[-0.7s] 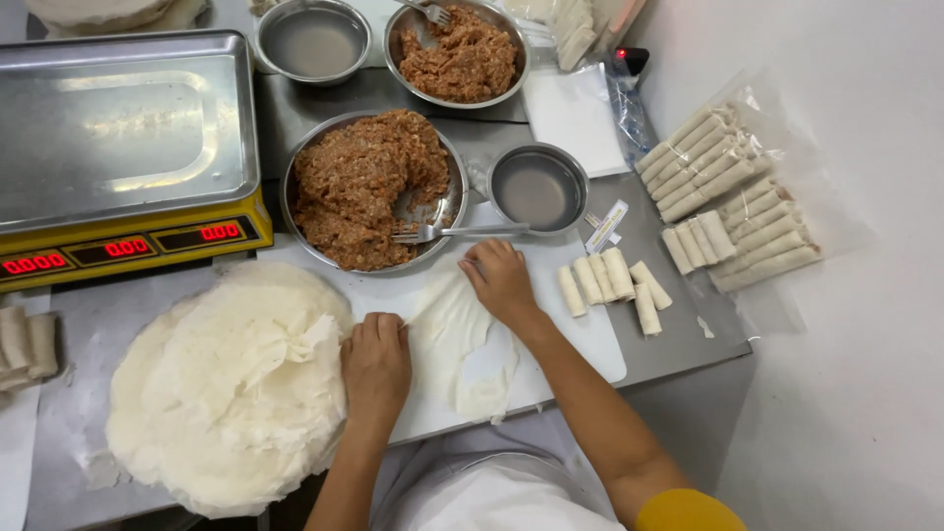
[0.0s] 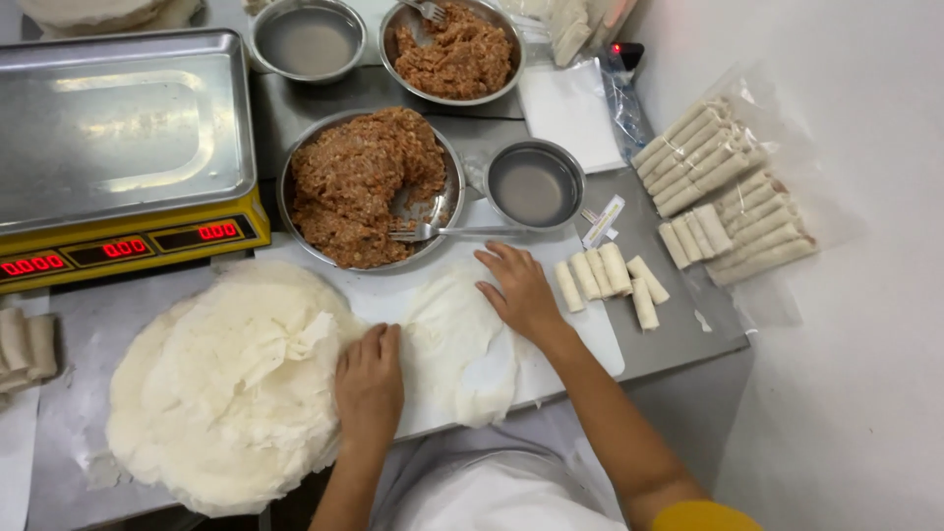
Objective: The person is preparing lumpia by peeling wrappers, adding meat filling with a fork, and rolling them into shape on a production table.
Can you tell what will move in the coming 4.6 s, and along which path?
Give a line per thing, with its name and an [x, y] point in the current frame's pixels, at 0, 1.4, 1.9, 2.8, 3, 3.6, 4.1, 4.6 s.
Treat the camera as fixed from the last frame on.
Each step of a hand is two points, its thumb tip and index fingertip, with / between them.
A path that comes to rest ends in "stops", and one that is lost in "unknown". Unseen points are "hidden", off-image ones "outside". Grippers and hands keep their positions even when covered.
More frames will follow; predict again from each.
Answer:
thin round lumpia wrapper: [457, 342] [476, 337] stops
crumpled lumpia wrapper: [288, 358] [480, 350] [477, 315] [397, 323] [405, 357] [318, 357] [252, 327] [246, 339]
small wrapper scrap: hidden hidden hidden hidden hidden [686, 358] [559, 349] [533, 349]
left hand: [376, 355]/[387, 326] [461, 358]/[468, 342] [441, 308]/[449, 300] [402, 312]/[398, 309] [371, 324]/[385, 325] [284, 345]/[299, 336] [272, 339]/[212, 310] [514, 364]/[513, 326]
right hand: [480, 283]/[478, 257] [491, 364]/[485, 316] [507, 282]/[499, 299] [458, 344]/[462, 357] [507, 393]/[499, 405] [736, 351]/[716, 351] [563, 352]/[553, 317] [561, 354]/[570, 354]

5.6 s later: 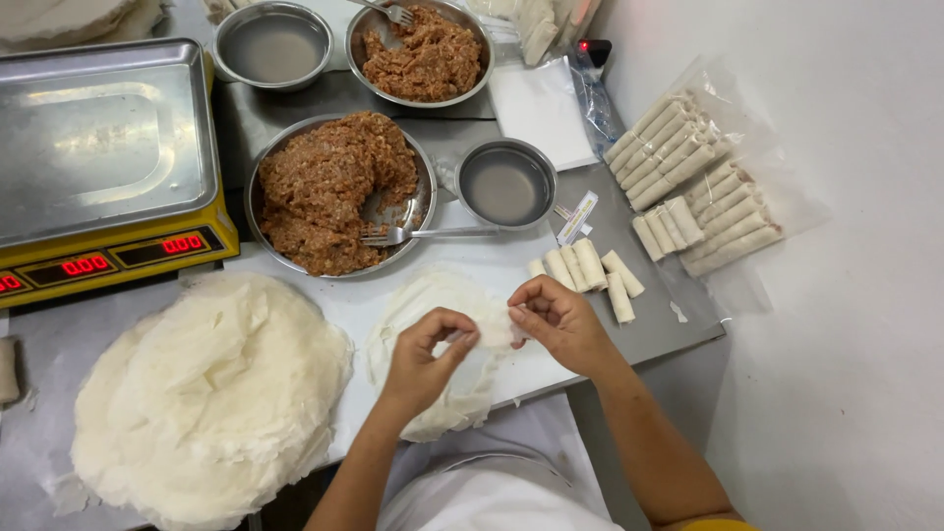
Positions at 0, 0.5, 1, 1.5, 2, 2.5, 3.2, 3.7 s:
small wrapper scrap: [494, 327] [490, 328] [475, 315] [479, 335] [483, 353] hidden hidden hidden
left hand: [479, 338]/[476, 326] [488, 350]/[486, 332] [453, 327]/[454, 323] [454, 339]/[455, 342] [459, 350]/[459, 348] [439, 390]/[431, 376] [424, 411]/[430, 399] [472, 408]/[468, 386]
right hand: [513, 313]/[510, 302] [498, 323]/[495, 312] [504, 328]/[511, 321] [500, 330]/[498, 329] [502, 340]/[503, 343] [509, 337]/[509, 333] [482, 420]/[477, 402] [522, 289]/[519, 272]

